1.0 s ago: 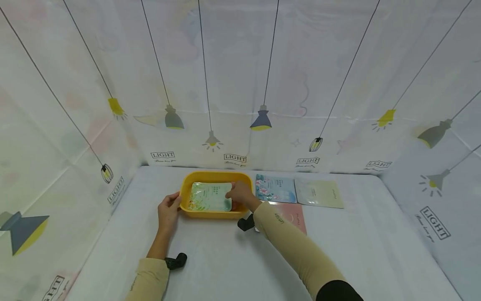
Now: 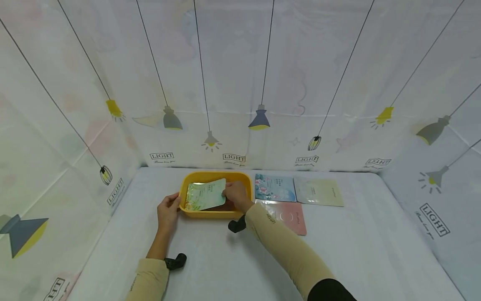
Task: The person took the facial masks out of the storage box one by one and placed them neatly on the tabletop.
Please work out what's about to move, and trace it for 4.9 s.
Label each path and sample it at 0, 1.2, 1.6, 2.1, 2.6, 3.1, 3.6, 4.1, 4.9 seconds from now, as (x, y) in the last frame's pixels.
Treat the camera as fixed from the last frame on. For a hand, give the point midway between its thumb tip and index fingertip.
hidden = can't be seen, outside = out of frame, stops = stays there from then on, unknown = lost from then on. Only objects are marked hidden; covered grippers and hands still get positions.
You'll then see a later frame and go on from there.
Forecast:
green floral facial mask packet: (206, 195) (209, 190) (214, 188) (224, 187) (243, 189) (267, 193) (290, 202) (314, 212) (325, 222)
right hand: (230, 192) (233, 185) (239, 183) (249, 183) (269, 186) (294, 191) (318, 201) (340, 210) (350, 222)

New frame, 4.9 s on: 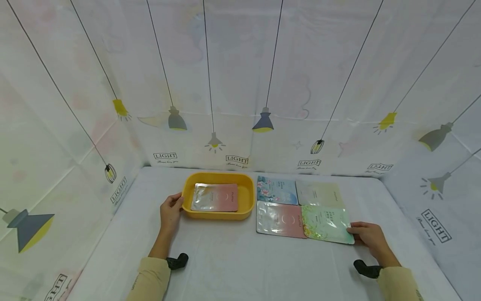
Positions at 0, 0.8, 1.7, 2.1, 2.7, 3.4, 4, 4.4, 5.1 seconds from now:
right hand: (351, 225) (352, 222) (319, 191) (298, 181) (270, 175) (242, 181) (235, 195) stops

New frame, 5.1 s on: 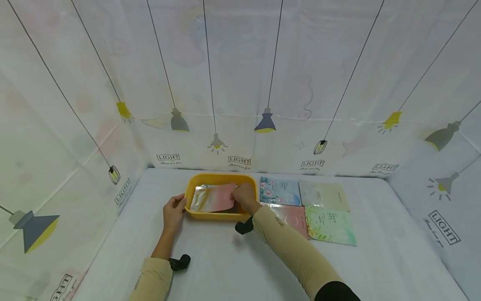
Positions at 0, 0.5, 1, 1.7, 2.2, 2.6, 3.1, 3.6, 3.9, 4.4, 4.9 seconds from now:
pink and silver facial mask packet: (213, 198) (216, 194) (222, 190) (244, 189) (261, 195) (278, 206) (289, 224) (286, 244) (286, 250) (286, 255) (286, 256)
right hand: (239, 194) (239, 188) (247, 183) (271, 185) (290, 192) (308, 204) (318, 221) (314, 239) (314, 245) (317, 254) (320, 255)

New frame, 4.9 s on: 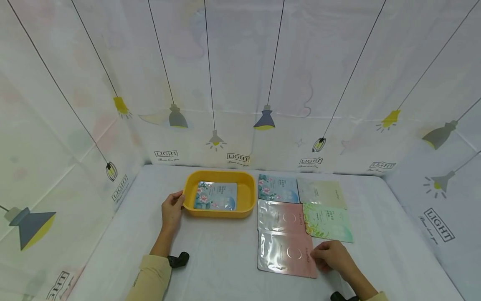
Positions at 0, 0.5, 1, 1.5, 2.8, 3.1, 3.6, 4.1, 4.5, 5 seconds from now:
right hand: (317, 252) (318, 236) (307, 211) (289, 194) (242, 187) (238, 192) (237, 196) (238, 195) (236, 195) (234, 192)

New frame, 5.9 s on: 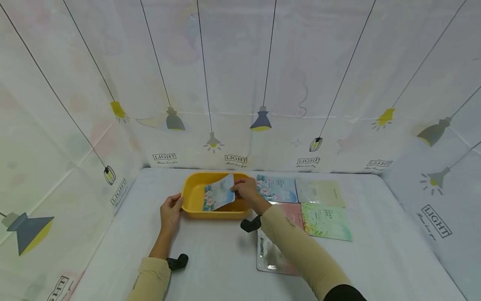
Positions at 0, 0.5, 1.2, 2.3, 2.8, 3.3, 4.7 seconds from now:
blue floral facial mask packet: (219, 193) (230, 190) (255, 189) (309, 215) (328, 233) (334, 251) (336, 257)
right hand: (237, 185) (247, 180) (276, 180) (334, 207) (353, 225) (358, 244) (364, 258)

